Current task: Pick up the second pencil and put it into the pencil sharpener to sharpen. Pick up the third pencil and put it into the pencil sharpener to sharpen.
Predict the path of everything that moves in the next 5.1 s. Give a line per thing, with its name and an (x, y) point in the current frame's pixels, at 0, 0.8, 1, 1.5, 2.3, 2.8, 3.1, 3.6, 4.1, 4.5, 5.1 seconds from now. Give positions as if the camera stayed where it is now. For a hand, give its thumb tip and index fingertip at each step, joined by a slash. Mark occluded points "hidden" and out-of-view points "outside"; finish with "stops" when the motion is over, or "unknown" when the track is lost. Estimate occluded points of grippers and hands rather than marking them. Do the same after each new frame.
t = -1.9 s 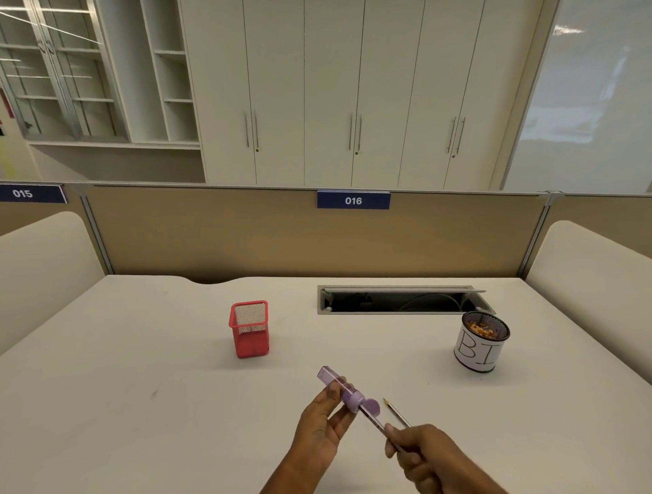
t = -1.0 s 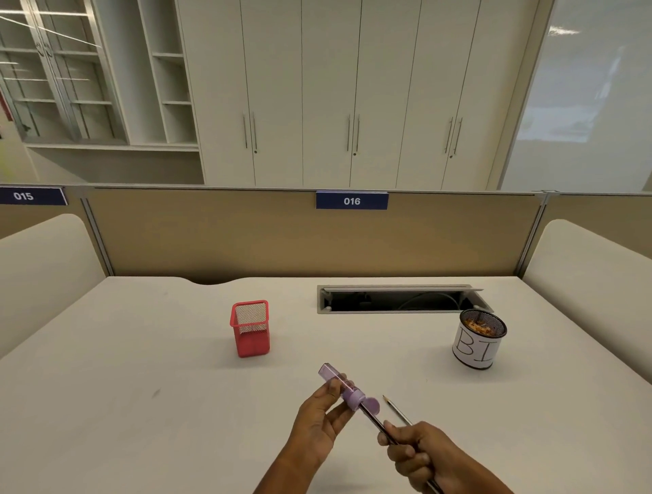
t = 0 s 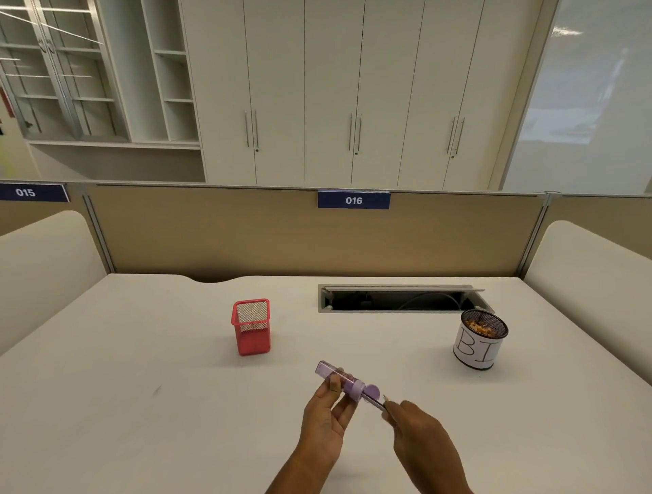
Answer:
purple pencil sharpener: (343, 381) (316, 375) (309, 383) (302, 389) (296, 394) (294, 393) (302, 396) (314, 398) (333, 388) (333, 378) (327, 372)
black and silver striped pencil: (390, 415) (395, 411) (401, 414) (411, 423) (438, 464) stops
black and silver striped pencil: hidden (329, 427) (329, 427) (329, 427) (328, 428) (346, 430) (362, 402) (365, 412) (378, 426) (382, 433) (374, 394)
left hand: (342, 380)/(349, 375) (310, 373)/(322, 372) (303, 381)/(315, 381) (295, 387)/(307, 386) (288, 393)/(301, 392) (287, 394)/(300, 392) (296, 395)/(310, 393) (308, 395)/(321, 394) (328, 384)/(337, 382) (330, 372)/(341, 369) (307, 354)/(327, 367)
right hand: (387, 410)/(384, 445) (394, 411)/(387, 432) (392, 417)/(388, 430) (415, 487)/(417, 458) (344, 464)/(327, 442) (357, 423)/(348, 430) (370, 396)/(364, 399) (371, 423)/(359, 411) (369, 429)/(363, 434) (364, 413)/(354, 421) (377, 403)/(373, 407)

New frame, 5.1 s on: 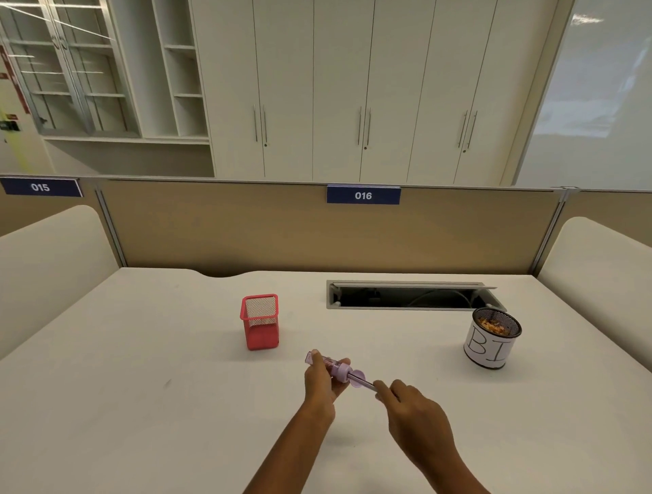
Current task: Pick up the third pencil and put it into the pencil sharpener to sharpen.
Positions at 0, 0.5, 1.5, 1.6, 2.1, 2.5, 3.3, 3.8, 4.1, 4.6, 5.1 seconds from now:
purple pencil sharpener: (335, 369) (347, 365) (357, 361) (351, 362) (345, 356) (349, 362) (354, 370) (348, 368) (350, 369) (340, 376) (347, 372)
black and silver striped pencil: (384, 392) (388, 418) (405, 411) (405, 404) (399, 399) (402, 411) (409, 431) (401, 404) (400, 426) (394, 412) (397, 429)
left hand: (316, 350)/(336, 364) (336, 347)/(353, 356) (347, 350)/(361, 353) (343, 352)/(357, 355) (335, 345)/(348, 349) (338, 350)/(351, 356) (345, 358)/(359, 363) (337, 360)/(351, 361) (338, 357)/(353, 356) (331, 365)/(344, 370) (335, 362)/(350, 363)
right hand: (386, 400)/(382, 405) (381, 408)/(376, 418) (384, 393)/(384, 395) (385, 400)/(391, 382) (392, 398)/(395, 419) (383, 400)/(387, 410) (390, 406)/(386, 421) (399, 413)/(395, 422) (392, 410)/(385, 421) (387, 415)/(383, 423) (387, 412)/(385, 429)

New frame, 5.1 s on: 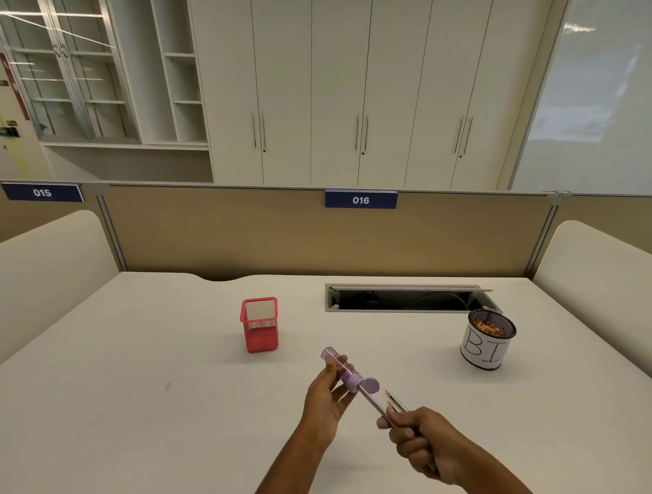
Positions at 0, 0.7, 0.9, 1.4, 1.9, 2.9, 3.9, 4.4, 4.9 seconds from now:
purple pencil sharpener: (345, 372) (340, 367) (343, 362) (342, 360) (349, 352) (357, 370) (365, 368) (358, 373) (370, 369)
black and silver striped pencil: (393, 426) (386, 417) (389, 422) (392, 388) (393, 407) (403, 425) (417, 423) (409, 401) (416, 429)
left hand: (333, 362)/(348, 363) (329, 357)/(343, 357) (333, 354)/(347, 352) (332, 353)/(346, 352) (338, 344)/(353, 343) (348, 359)/(362, 362) (357, 358)/(370, 359) (349, 364)/(362, 366) (362, 359)/(372, 359)
right hand: (385, 411)/(382, 427) (384, 408)/(380, 424) (380, 404)/(376, 424) (392, 395)/(389, 403) (382, 388)/(378, 401) (395, 412)/(388, 423) (405, 409)/(404, 418) (393, 415)/(394, 405) (398, 399)/(399, 418)

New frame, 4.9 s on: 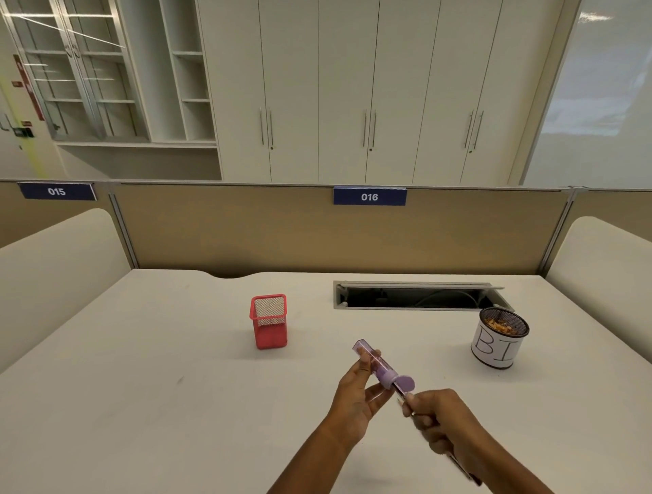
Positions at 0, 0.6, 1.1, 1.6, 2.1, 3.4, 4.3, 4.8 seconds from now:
purple pencil sharpener: (380, 367) (347, 365) (347, 351) (348, 358) (353, 355) (341, 368) (356, 370) (352, 387)
black and silver striped pencil: (428, 428) (403, 390) (397, 397) (399, 383) (401, 409) (403, 396) (401, 422) (398, 409)
left hand: (372, 357)/(383, 357) (339, 355)/(352, 359) (340, 344)/(352, 345) (344, 351)/(353, 353) (347, 349)/(356, 347) (330, 363)/(348, 367) (347, 363)/(359, 364) (325, 360)/(336, 369)
right hand: (409, 398)/(410, 416) (392, 394)/(393, 377) (398, 393)/(398, 413) (400, 411)/(400, 410) (390, 400)/(398, 412) (394, 429)/(392, 410) (396, 414)/(395, 435) (405, 412)/(399, 420)

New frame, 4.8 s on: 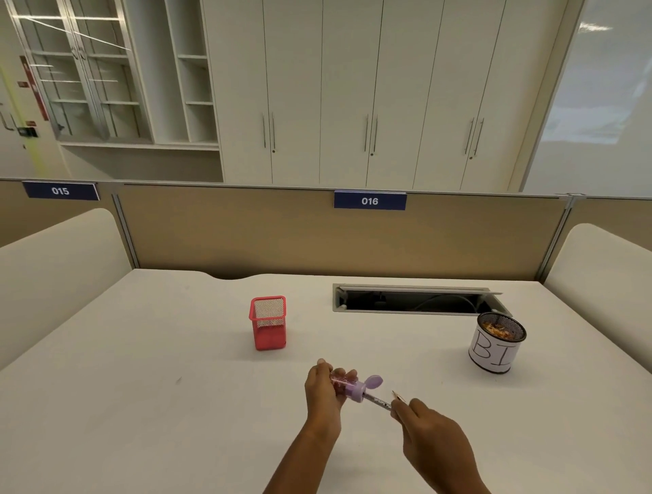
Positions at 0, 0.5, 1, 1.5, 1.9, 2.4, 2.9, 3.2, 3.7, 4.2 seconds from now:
purple pencil sharpener: (349, 388) (353, 396) (348, 388) (346, 399) (334, 391) (341, 394) (343, 386) (349, 387) (343, 392) (349, 397)
black and silver striped pencil: (395, 410) (394, 445) (393, 408) (389, 445) (387, 403) (384, 433) (392, 404) (391, 423) (389, 412) (393, 436)
left hand: (324, 361)/(334, 370) (336, 361)/(344, 371) (319, 358)/(329, 370) (328, 368)/(334, 377) (302, 371)/(313, 380) (321, 365)/(329, 377) (317, 366)/(325, 373) (328, 357)/(336, 368) (319, 371)/(323, 378) (329, 367)/(333, 377)
right hand: (402, 414)/(396, 422) (385, 435)/(387, 449) (388, 399)/(388, 422) (375, 430)/(373, 445) (391, 433)/(393, 417) (385, 430)/(389, 448) (397, 395)/(394, 420) (389, 421)/(395, 439) (393, 414)/(393, 414) (390, 432)/(391, 452)

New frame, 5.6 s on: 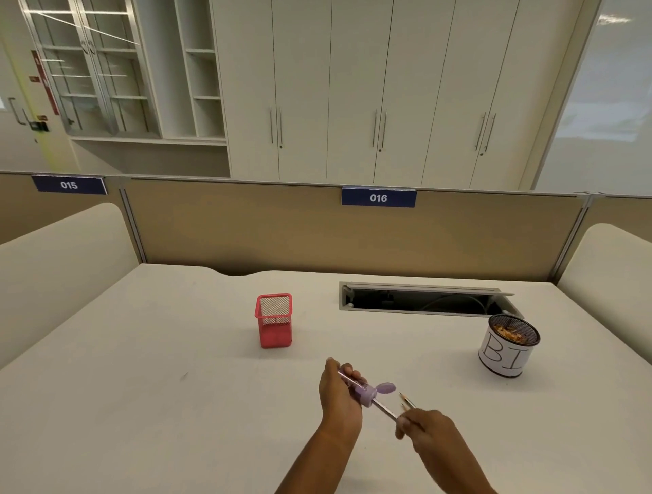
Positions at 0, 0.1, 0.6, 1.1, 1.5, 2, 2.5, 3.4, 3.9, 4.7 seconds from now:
purple pencil sharpener: (361, 390) (359, 390) (352, 395) (359, 392) (335, 379) (346, 392) (352, 388) (359, 398) (366, 397) (358, 412)
black and silver striped pencil: (402, 425) (403, 434) (400, 431) (400, 441) (407, 435) (408, 424) (411, 420) (406, 416) (407, 438) (396, 444)
left hand: (340, 361)/(348, 372) (340, 360)/(346, 371) (330, 366)/(335, 377) (343, 359)/(347, 370) (311, 354)/(315, 366) (323, 378)/(325, 381) (328, 378)/(335, 378) (340, 373)/(346, 383) (345, 372)/(359, 372) (329, 381)/(343, 392)
right hand: (389, 418)/(390, 446) (395, 418)/(401, 440) (382, 426)/(385, 421) (385, 427)/(393, 440) (386, 428)/(398, 445) (405, 428)/(387, 421) (407, 433)/(395, 403) (410, 403)/(402, 418) (398, 440)/(392, 451) (386, 435)/(374, 456)

